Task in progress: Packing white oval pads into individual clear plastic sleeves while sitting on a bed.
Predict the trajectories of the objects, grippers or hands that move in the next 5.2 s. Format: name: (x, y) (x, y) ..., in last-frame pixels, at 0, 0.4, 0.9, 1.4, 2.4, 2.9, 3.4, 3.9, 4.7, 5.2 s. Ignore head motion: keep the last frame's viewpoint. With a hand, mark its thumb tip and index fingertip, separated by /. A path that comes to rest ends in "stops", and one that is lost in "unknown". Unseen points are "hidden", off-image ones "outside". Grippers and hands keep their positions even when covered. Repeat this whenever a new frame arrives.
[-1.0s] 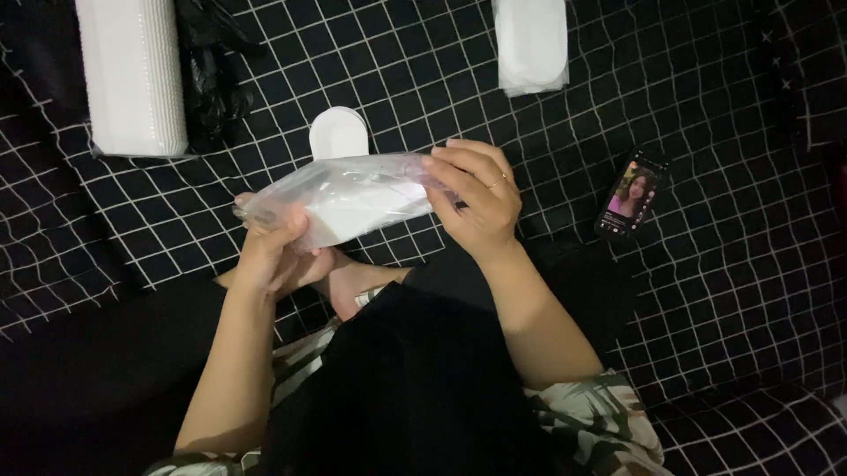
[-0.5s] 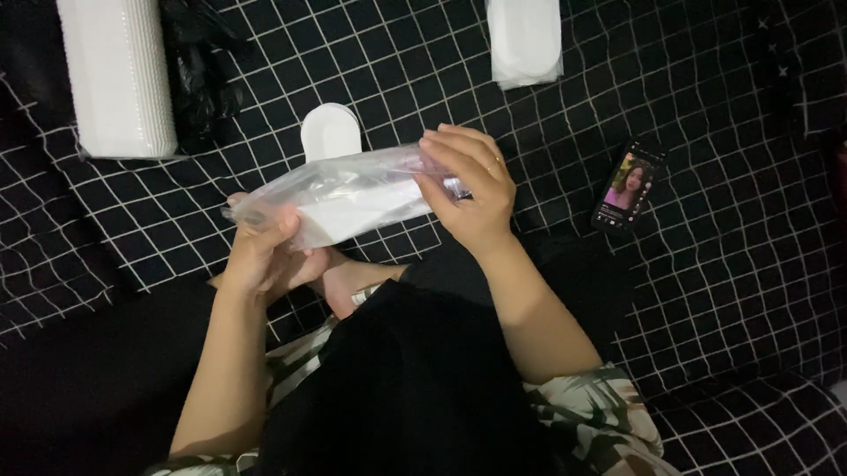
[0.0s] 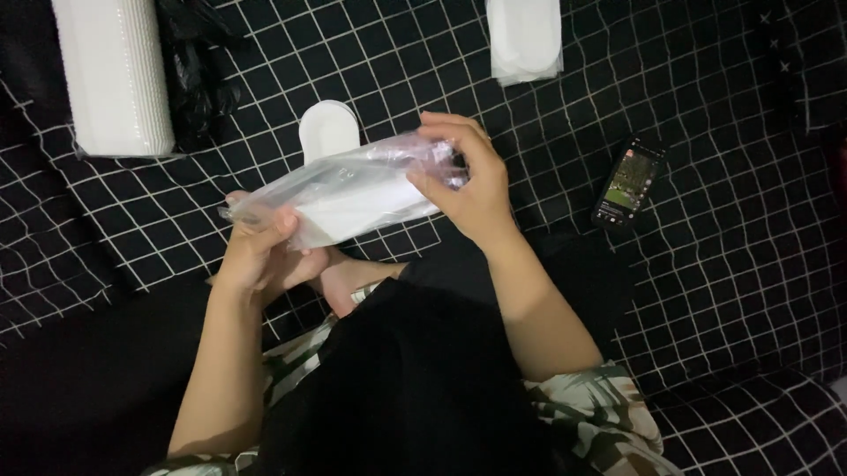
stack of clear sleeves with pink strips: (368, 192) (367, 197) (363, 207) (362, 204) (424, 171) (598, 66) (550, 95) (456, 163) (422, 116) (579, 103)
clear plastic outer bag: (336, 193) (335, 198) (334, 208) (338, 207) (354, 180) (347, 121) (443, 150) (452, 113) (452, 113) (447, 144)
left hand: (307, 208)/(304, 222) (307, 204)/(305, 217) (315, 207)/(309, 215) (317, 216)/(315, 218) (296, 203)/(297, 209) (304, 210)/(302, 185) (431, 242)/(434, 239) (388, 179)/(381, 143) (388, 164)/(371, 135) (413, 194)/(415, 196)
right hand: (404, 173)/(422, 134) (402, 176)/(410, 150) (403, 199)/(404, 178) (407, 194)/(413, 184) (476, 156)/(497, 164) (642, 128)/(657, 68) (605, 126)/(608, 77) (493, 164)/(506, 151) (469, 131)/(469, 88) (582, 97)/(605, 61)

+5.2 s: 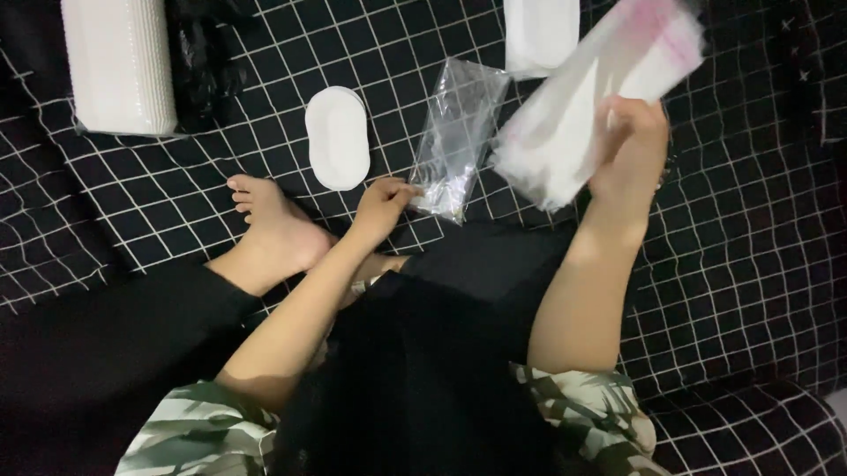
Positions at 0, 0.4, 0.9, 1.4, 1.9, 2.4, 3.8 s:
stack of clear sleeves with pink strips: (598, 103) (487, 118) (430, 143) stops
clear plastic outer bag: (457, 139) (421, 135) stops
single clear plastic sleeve: hidden hidden hidden (454, 143) (461, 144) (486, 119) (410, 185)
left hand: (419, 188)/(420, 190) (409, 211)/(409, 197) (389, 210)/(384, 178) (382, 204)/(383, 181) (385, 205)/(385, 183) (380, 204)/(379, 183) (389, 185)/(380, 187)
right hand: (600, 97)/(625, 61) (493, 123)/(497, 95) (451, 143)/(461, 120) (476, 143)/(474, 111) (475, 145)/(468, 112) (497, 127)/(491, 113) (411, 198)/(407, 178)

